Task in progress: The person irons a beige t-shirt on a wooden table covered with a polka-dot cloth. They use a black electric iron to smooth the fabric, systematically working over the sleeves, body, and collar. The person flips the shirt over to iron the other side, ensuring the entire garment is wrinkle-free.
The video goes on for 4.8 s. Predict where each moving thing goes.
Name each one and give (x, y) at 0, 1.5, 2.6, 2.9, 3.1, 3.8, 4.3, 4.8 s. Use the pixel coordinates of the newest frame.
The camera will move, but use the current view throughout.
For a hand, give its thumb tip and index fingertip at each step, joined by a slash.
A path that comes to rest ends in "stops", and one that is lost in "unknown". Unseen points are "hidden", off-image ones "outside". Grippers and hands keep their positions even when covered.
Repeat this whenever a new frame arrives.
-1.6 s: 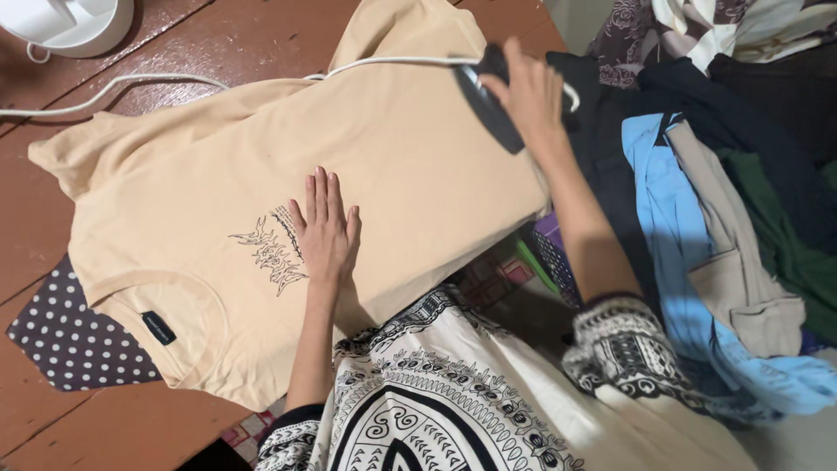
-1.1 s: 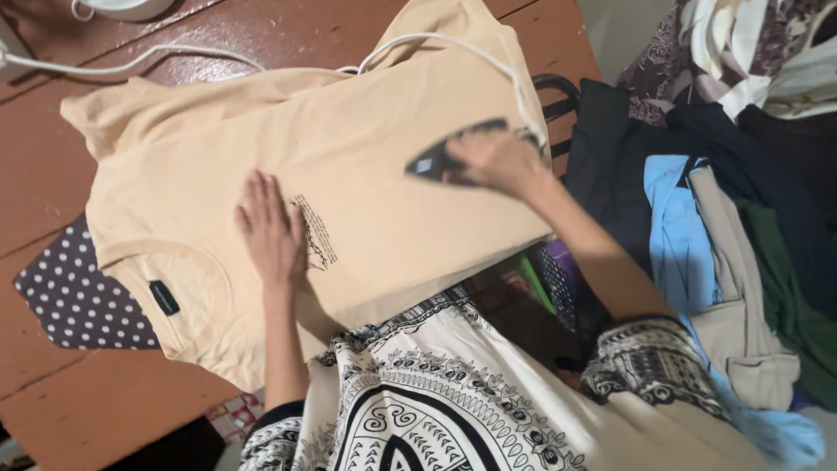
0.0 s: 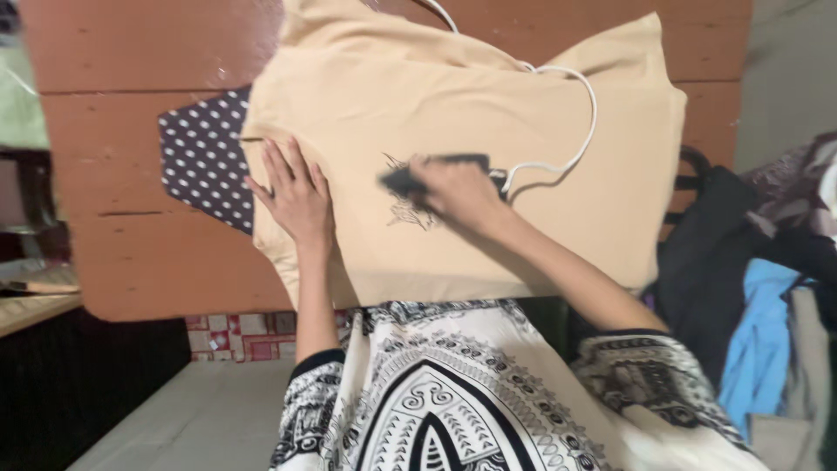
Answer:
black electric iron: (438, 181) (363, 138) (449, 193) (613, 153) (587, 168) (674, 180) (705, 133) (677, 146)
left hand: (313, 165)/(288, 138) (305, 172)/(279, 141) (360, 132)/(344, 88) (365, 123)/(347, 80) (407, 126)/(376, 84) (455, 137)/(440, 90) (456, 144)/(443, 99) (457, 144)/(444, 98)
right hand: (415, 197)/(423, 168) (338, 123)/(359, 103) (427, 177)/(452, 167) (602, 117)/(641, 116) (574, 136)/(605, 135) (654, 152)/(686, 156) (673, 100)/(714, 97) (626, 128)/(654, 117)

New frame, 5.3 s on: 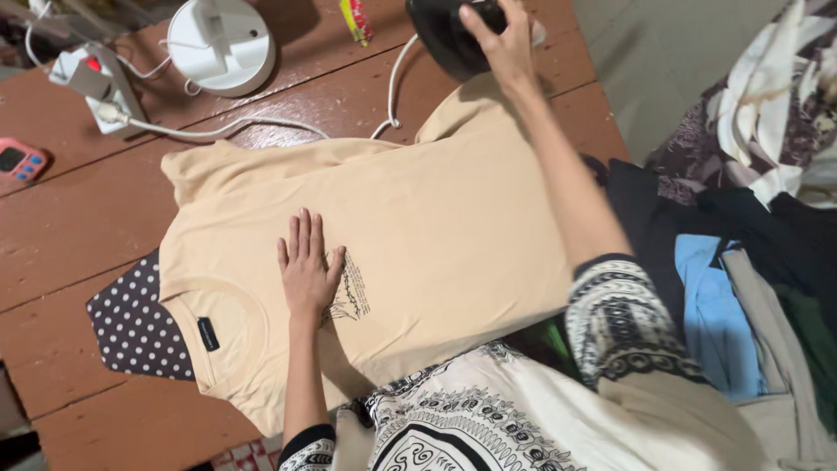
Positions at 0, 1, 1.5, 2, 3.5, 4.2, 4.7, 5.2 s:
black electric iron: (460, 29) (415, 93) (415, 93) (339, 87) (569, 174) (589, 130) (550, 193) (549, 257)
beige t-shirt: (373, 249) (369, 250) (371, 239) (392, 229) stops
left hand: (342, 249)/(314, 215) (263, 270)/(241, 240) (244, 219)/(210, 194) (273, 268)/(254, 241) (372, 249)/(357, 218) (369, 236)/(354, 207) stops
right hand: (466, 23)/(479, 16) (503, 209)/(507, 176) (479, 126)/(490, 98) (325, 124)/(327, 89) (556, 140)/(591, 131) (574, 96)/(604, 90) (526, 179)/(551, 169) (524, 264)/(550, 253)

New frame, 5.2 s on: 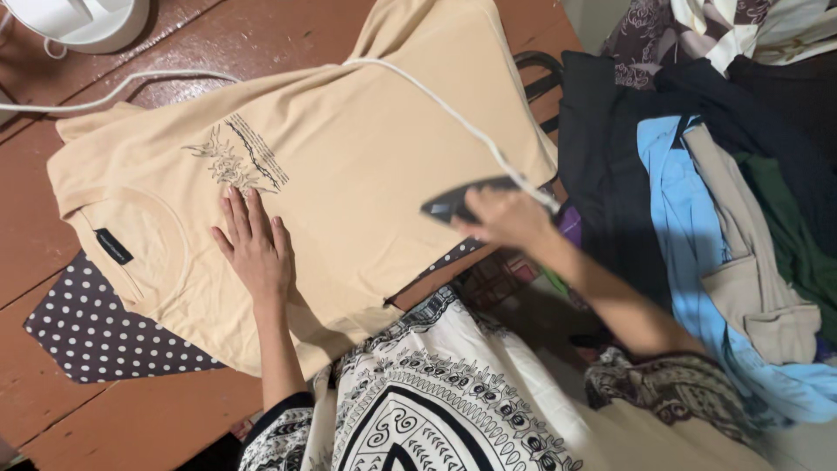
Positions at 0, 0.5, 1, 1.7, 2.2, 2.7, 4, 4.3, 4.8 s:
black electric iron: (481, 204) (468, 194) (433, 184) (402, 218) (348, 187) (327, 234) (247, 233) (253, 253) (220, 204)
beige t-shirt: (320, 190) (320, 190) (320, 190) (320, 190) (326, 199) (331, 192) (341, 175) stops
left hand: (275, 221)/(248, 190) (248, 255)/(217, 231) (219, 283)/(185, 264) (200, 301)/(155, 298) (181, 305)/(146, 315) (166, 309)/(163, 321) (172, 303)/(180, 315) stops
right hand: (457, 216)/(483, 199) (439, 183)/(468, 172) (399, 181)/(426, 162) (371, 226)/(390, 203) (311, 205)/(322, 179) (311, 281)/(311, 256) (210, 274)/(215, 247) (208, 287)/(218, 256) (156, 195)/(178, 172)

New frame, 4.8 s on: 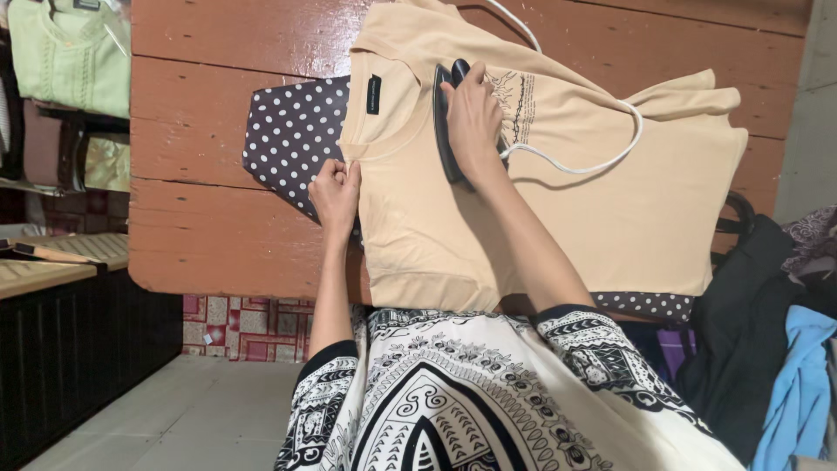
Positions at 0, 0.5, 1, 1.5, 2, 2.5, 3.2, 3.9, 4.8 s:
black electric iron: (458, 124) (448, 151) (414, 170) (428, 177) (387, 154) (390, 145) (379, 150) (410, 145) (457, 152)
beige t-shirt: (523, 170) (525, 170) (520, 165) (518, 152) (513, 152) (517, 152) (505, 150) (515, 147) (521, 145)
left hand: (356, 165)/(347, 179) (352, 169)/(345, 181) (357, 199)/(352, 208) (362, 211)/(355, 219) (366, 224)/(360, 237) (371, 239)/(365, 237) (358, 226)/(349, 219) (403, 214)/(371, 191) (404, 162)/(389, 123)
right hand: (444, 83)/(474, 81) (436, 114)/(464, 112) (385, 191)/(397, 159) (403, 213)/(409, 178) (348, 179)/(360, 149) (357, 162)/(369, 135) (345, 163)/(352, 135) (376, 161)/(393, 135) (446, 126)/(471, 119)

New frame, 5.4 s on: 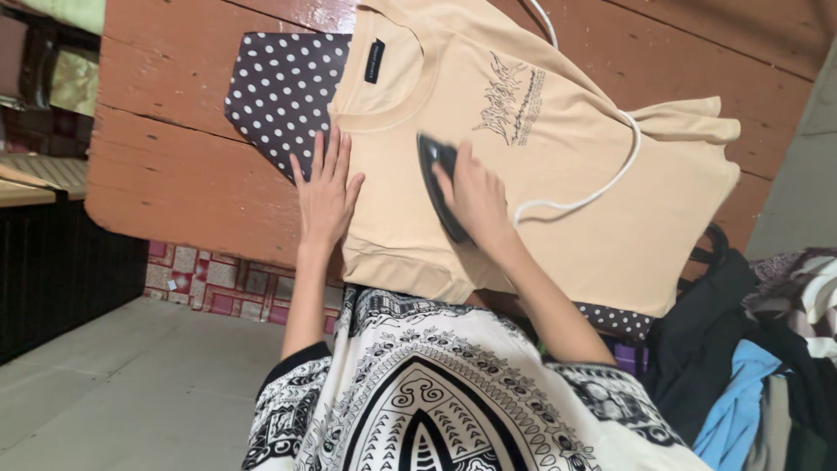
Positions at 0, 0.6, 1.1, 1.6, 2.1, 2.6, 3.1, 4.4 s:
black electric iron: (450, 187) (393, 184) (354, 168) (379, 207) (476, 212) (548, 261) (556, 232) (503, 245)
beige t-shirt: (517, 164) (507, 169) (507, 169) (504, 172) (524, 185) (542, 188) (542, 188) (526, 183)
left hand: (363, 173)/(344, 132) (345, 221)/(330, 223) (347, 226)/(340, 227) (336, 236)/(334, 232) (354, 193)/(341, 170) (414, 180)/(393, 139) (366, 145)/(327, 118) (330, 191)/(324, 203)
right hand: (437, 162)/(463, 149) (364, 223)/(372, 187) (317, 187)/(325, 155) (347, 241)/(355, 209) (444, 238)/(461, 213) (513, 277)/(543, 267) (530, 225)/(557, 222) (473, 249)/(495, 229)

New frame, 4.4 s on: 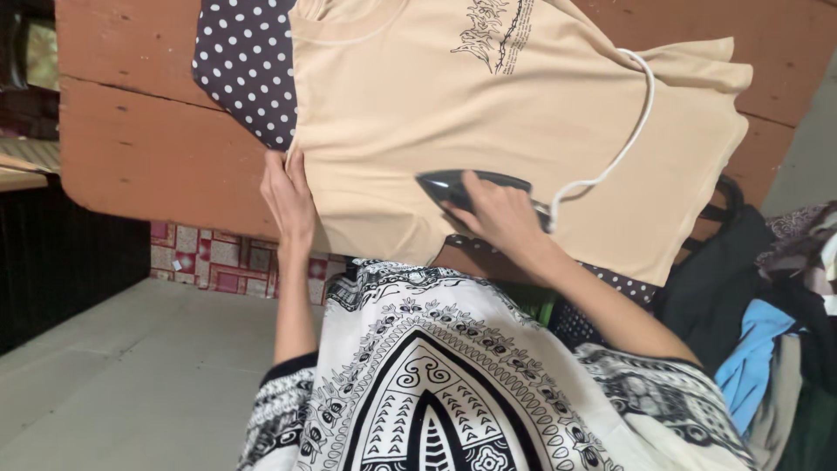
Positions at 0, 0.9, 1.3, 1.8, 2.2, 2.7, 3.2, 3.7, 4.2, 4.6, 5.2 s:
black electric iron: (479, 201) (494, 194) (449, 148) (403, 142) (362, 111) (368, 131) (342, 129) (324, 138) (367, 159) (392, 158) (403, 154)
beige t-shirt: (497, 131) (494, 127) (492, 126) (485, 112) (482, 104) (480, 104) (492, 99) (489, 103) (495, 103) (494, 107) (513, 127)
left hand: (296, 153)/(292, 167) (315, 115)/(290, 109) (306, 59)/(297, 62) (313, 151)/(299, 156) (305, 160)/(310, 165) (309, 170)/(301, 169) (308, 180)/(288, 175) (303, 185)/(285, 183) (303, 187)/(289, 185) (304, 176)/(291, 157) (336, 123)/(316, 82)
right hand: (447, 207)/(470, 185) (468, 185)/(496, 170) (420, 143)/(446, 124) (367, 148)/(392, 126) (329, 124)/(348, 93) (332, 161)/(349, 125) (308, 152)/(316, 118) (290, 168)/(297, 137) (338, 188)/(345, 157) (349, 156)/(372, 131) (369, 148)/(396, 128)

